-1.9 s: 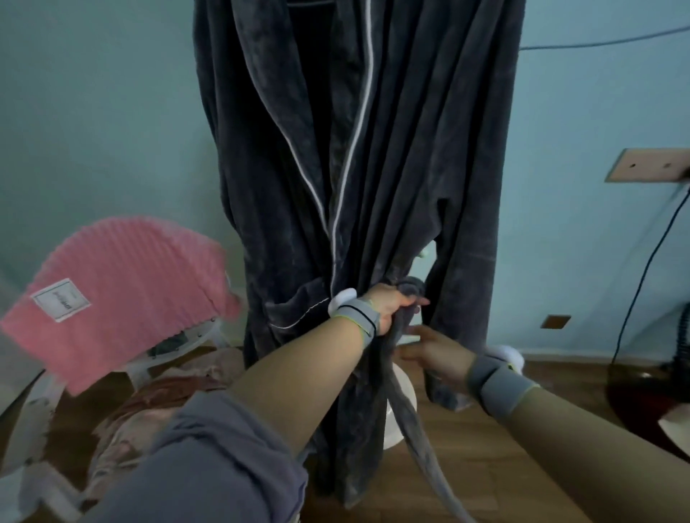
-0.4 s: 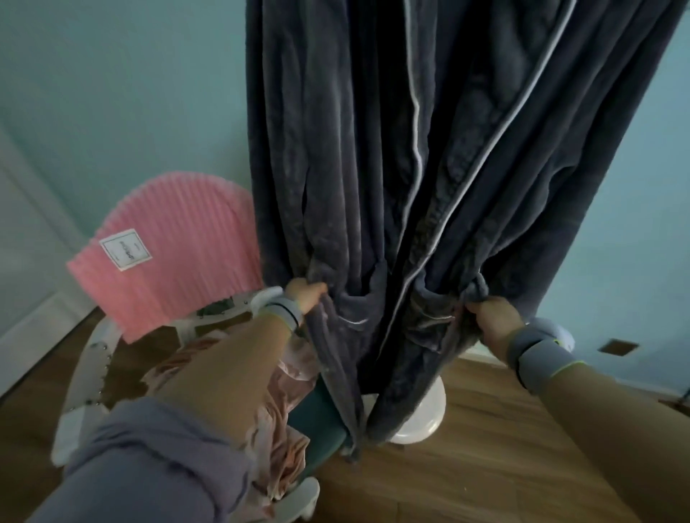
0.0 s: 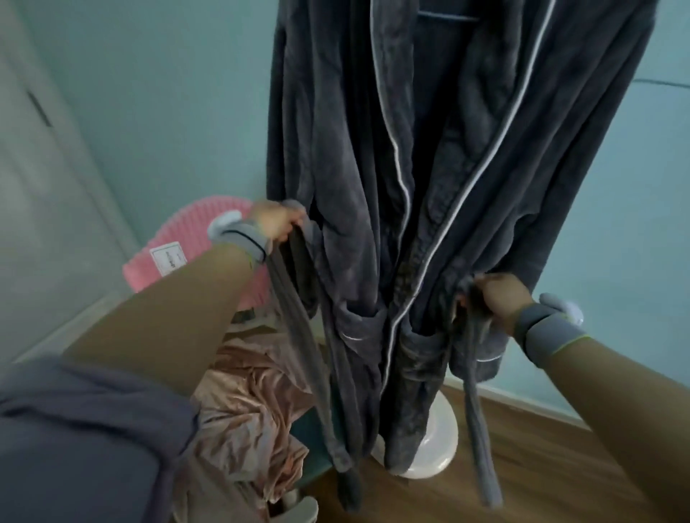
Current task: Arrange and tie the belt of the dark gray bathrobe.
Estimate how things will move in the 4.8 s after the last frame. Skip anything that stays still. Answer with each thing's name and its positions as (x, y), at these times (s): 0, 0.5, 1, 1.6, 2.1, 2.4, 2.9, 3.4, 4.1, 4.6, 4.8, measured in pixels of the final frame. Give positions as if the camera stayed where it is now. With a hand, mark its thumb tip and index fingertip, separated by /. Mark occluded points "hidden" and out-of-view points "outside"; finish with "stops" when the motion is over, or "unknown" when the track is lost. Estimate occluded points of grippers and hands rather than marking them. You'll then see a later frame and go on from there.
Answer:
dark gray bathrobe belt: (383, 280) (426, 301) (491, 317) (429, 311) (394, 276) (379, 271) (401, 285) (415, 265) (407, 291) (422, 298) (423, 292)
left hand: (300, 216)/(299, 225) (361, 275)/(358, 290) (516, 306)/(518, 316) (398, 287)/(401, 301) (398, 251)/(398, 272) (399, 256)/(394, 261) (394, 279)/(389, 280) (411, 261)/(417, 257) (407, 274)/(398, 280) (408, 308)/(395, 297) (415, 286)/(402, 288)
right hand: (470, 279)/(464, 286) (501, 271)/(493, 276) (515, 383)/(540, 416) (463, 315)/(449, 324) (411, 266)/(398, 264) (400, 279)/(392, 272) (416, 330)/(432, 339) (451, 171)/(448, 161) (416, 312)/(415, 319) (437, 316)/(424, 279) (465, 295)/(463, 249)

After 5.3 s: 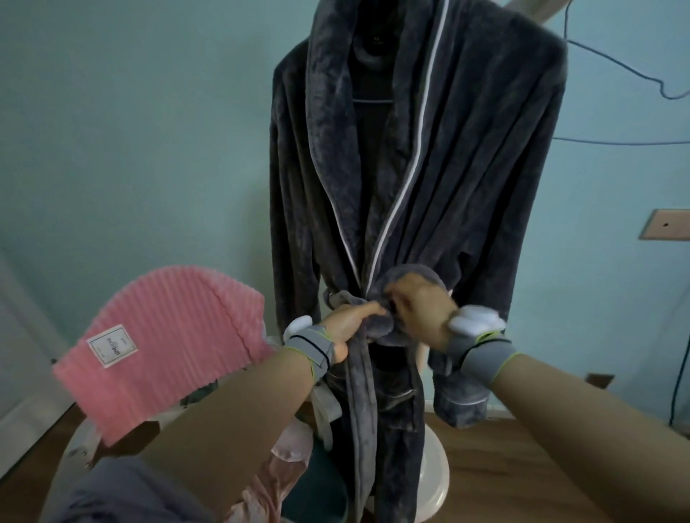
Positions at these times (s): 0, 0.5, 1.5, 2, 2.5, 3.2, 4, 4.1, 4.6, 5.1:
dark gray bathrobe belt: (388, 321) (385, 318) (403, 329) (405, 334) (405, 332) (384, 323) (397, 319) (398, 319) (391, 317) (378, 318)
left hand: (381, 312)/(380, 321) (378, 300)/(383, 311) (394, 303)/(391, 316) (405, 317)/(400, 328) (398, 322)/(387, 350) (363, 326)/(344, 315) (357, 317)/(357, 326) (358, 321)/(353, 328) (356, 306)/(341, 323) (324, 349)/(316, 355)
right hand: (393, 295)/(390, 292) (384, 337)/(400, 316) (449, 419)/(466, 433) (475, 422)/(477, 415) (427, 327)/(434, 338) (437, 353)/(434, 348) (481, 323)/(487, 316) (483, 330)/(492, 321) (447, 318)/(462, 328) (435, 320)/(456, 346)

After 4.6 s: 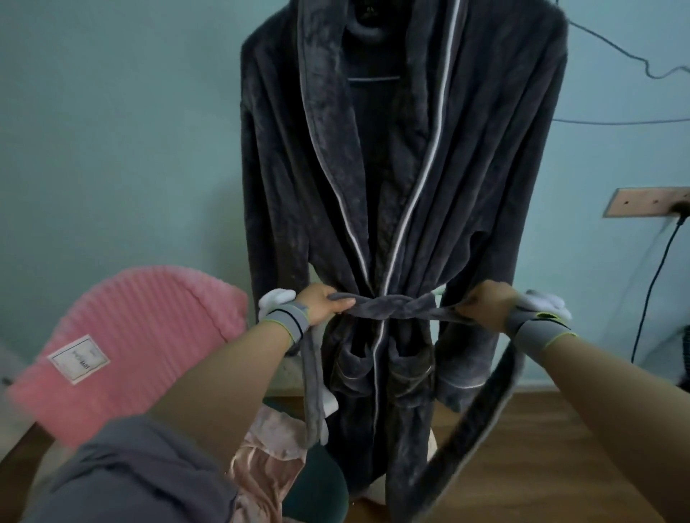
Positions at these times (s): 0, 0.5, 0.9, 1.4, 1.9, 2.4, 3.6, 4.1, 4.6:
dark gray bathrobe belt: (390, 307) (382, 309) (381, 302) (402, 298) (385, 307) (384, 317) (402, 314) (392, 306) (387, 315)
left hand: (354, 299)/(339, 317) (323, 345)/(315, 352) (327, 321)/(349, 339) (358, 302)/(370, 293) (375, 315)/(370, 323) (360, 307)/(368, 315) (388, 308)/(394, 314) (368, 290)/(362, 299) (374, 315)/(370, 301)
right hand: (447, 305)/(461, 314) (438, 308)/(460, 333) (424, 320)/(425, 307) (471, 280)/(468, 251) (393, 317)/(388, 313) (382, 341)/(386, 318) (401, 316)/(398, 324) (401, 292)/(405, 307) (392, 306)/(413, 317)

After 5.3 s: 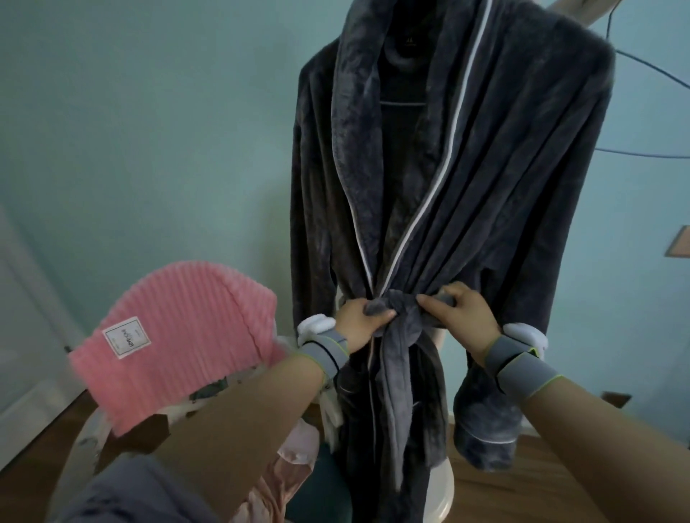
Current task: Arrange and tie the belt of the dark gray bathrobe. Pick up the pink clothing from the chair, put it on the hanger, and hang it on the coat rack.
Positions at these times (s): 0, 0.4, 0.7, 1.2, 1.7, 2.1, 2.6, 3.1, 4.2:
dark gray bathrobe belt: (401, 313) (400, 286) (394, 308) (412, 311) (425, 338) (442, 336) (412, 324) stops
white wire hanger: (615, 102) (615, 102) (615, 102) (615, 102) (615, 102) (615, 102) (615, 102) (652, 77) (398, 299)
left hand: (392, 308)/(385, 317) (383, 261)/(388, 272) (336, 274)/(349, 288) (408, 290)/(393, 299) (387, 345)/(373, 348) (416, 308)/(399, 306) (582, 128)/(573, 143) (583, 89)/(590, 98) (334, 303)/(326, 313)
right hand: (419, 294)/(438, 313) (426, 244)/(431, 265) (421, 273)/(437, 293) (427, 265)/(438, 278) (454, 265)/(451, 294) (448, 278)/(463, 288) (578, 135)/(579, 151) (612, 30)/(608, 48) (363, 230)/(388, 248)

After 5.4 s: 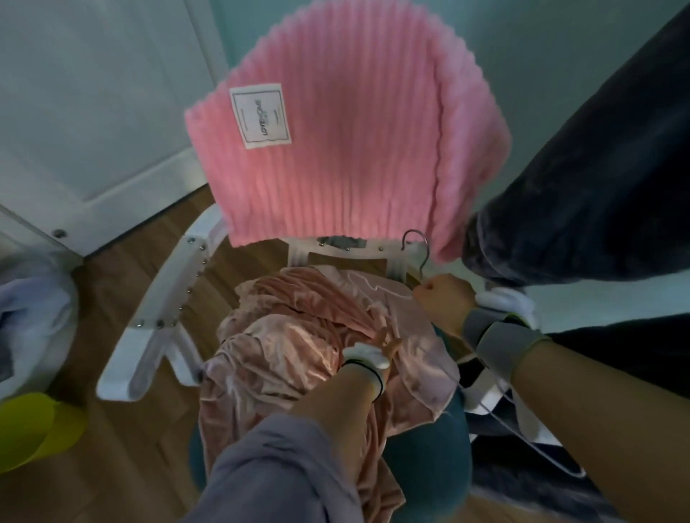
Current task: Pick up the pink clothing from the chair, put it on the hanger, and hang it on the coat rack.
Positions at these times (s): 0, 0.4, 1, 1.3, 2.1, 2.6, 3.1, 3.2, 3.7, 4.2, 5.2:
white wire hanger: (474, 383) (443, 366) (528, 175) hidden hidden hidden hidden hidden outside outside hidden
pink satin garment: (318, 361) (298, 354) (129, 291) hidden hidden hidden outside outside hidden hidden hidden
right hand: (417, 287)/(432, 307) (436, 294)/(432, 310) outside/(428, 43) unknown

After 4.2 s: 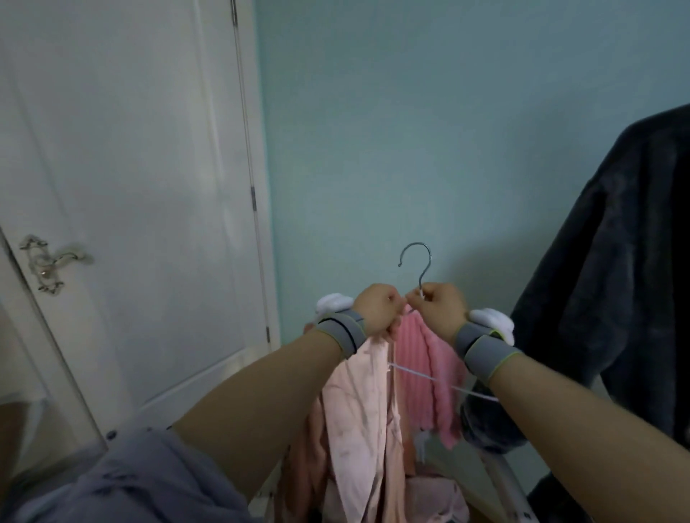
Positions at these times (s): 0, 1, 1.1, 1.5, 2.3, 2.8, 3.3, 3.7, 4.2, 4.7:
white wire hanger: (420, 340) (421, 266) (430, 264) (384, 252) (378, 306) (375, 301) (372, 296) (391, 293) (423, 308) (402, 305)
pink satin garment: (361, 426) (361, 419) (369, 415) (366, 405) (380, 408) (370, 404) (363, 405) (372, 400) (399, 403) (384, 408)
left hand: (395, 302)/(396, 316) (361, 273)/(352, 296) (371, 262)/(353, 289) (328, 257)/(311, 284) (321, 285)/(311, 300) (314, 287)/(311, 302) (316, 280)/(311, 293) (333, 273)/(325, 287) (310, 312)/(294, 323) (343, 291)/(335, 276)
right hand: (407, 297)/(404, 308) (400, 336)/(409, 328) (390, 346)/(399, 334) (424, 366)/(428, 366) (470, 287)/(481, 311) (453, 284)/(471, 309) (442, 282)/(438, 293) (400, 279)/(406, 278) (420, 267)/(429, 284) (401, 264)/(413, 284)

